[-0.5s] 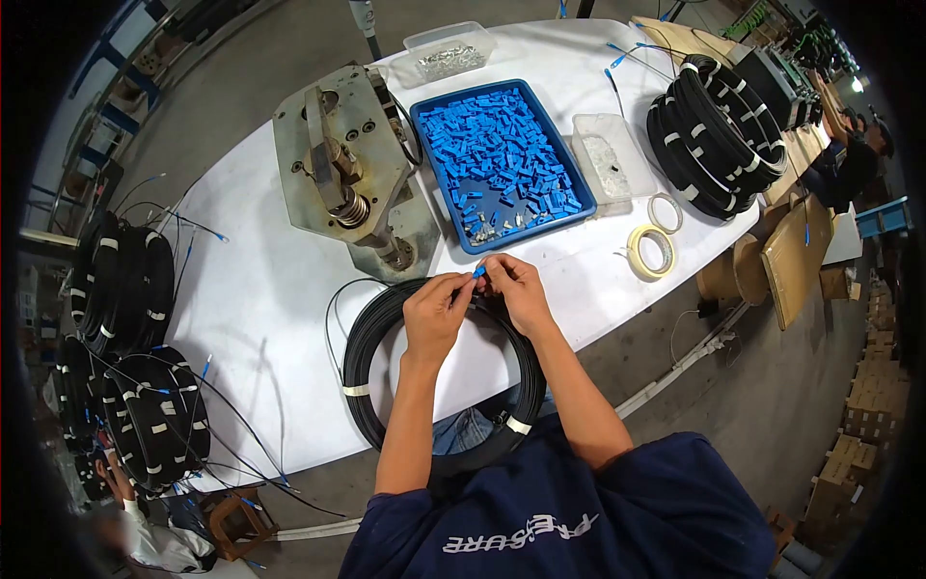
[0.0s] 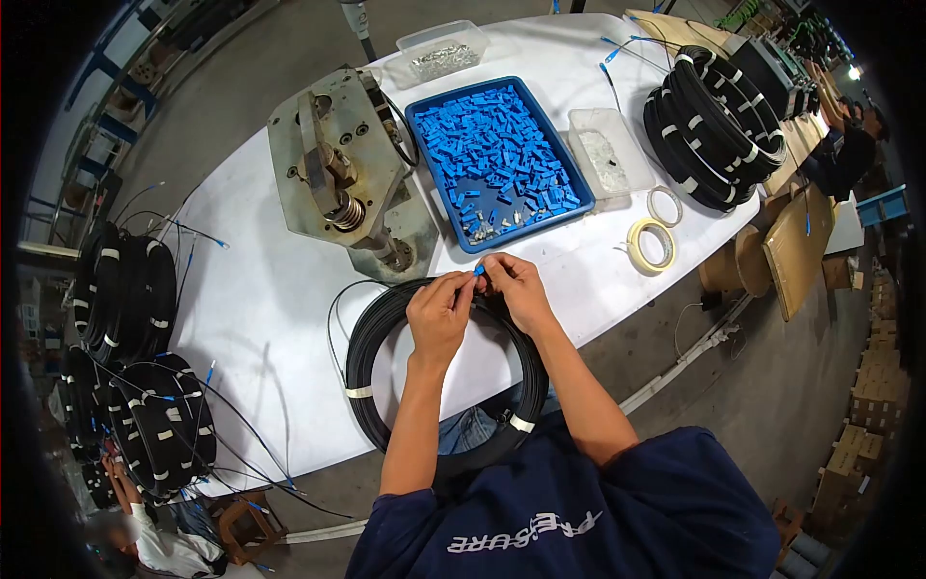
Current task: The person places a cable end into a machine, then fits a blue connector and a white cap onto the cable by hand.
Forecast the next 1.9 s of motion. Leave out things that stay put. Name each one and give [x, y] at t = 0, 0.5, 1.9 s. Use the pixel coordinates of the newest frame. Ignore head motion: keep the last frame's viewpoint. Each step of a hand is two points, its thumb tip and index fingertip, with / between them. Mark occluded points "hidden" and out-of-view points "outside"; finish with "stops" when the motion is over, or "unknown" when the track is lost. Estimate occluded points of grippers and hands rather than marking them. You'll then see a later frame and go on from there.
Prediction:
small blue connector: [479, 269] [480, 270] [541, 256]
left hand: [470, 282]/[467, 276] [471, 283]/[469, 278] [528, 276]/[530, 269]
right hand: [487, 259]/[477, 270] [487, 260]/[478, 271] [535, 265]/[536, 256]

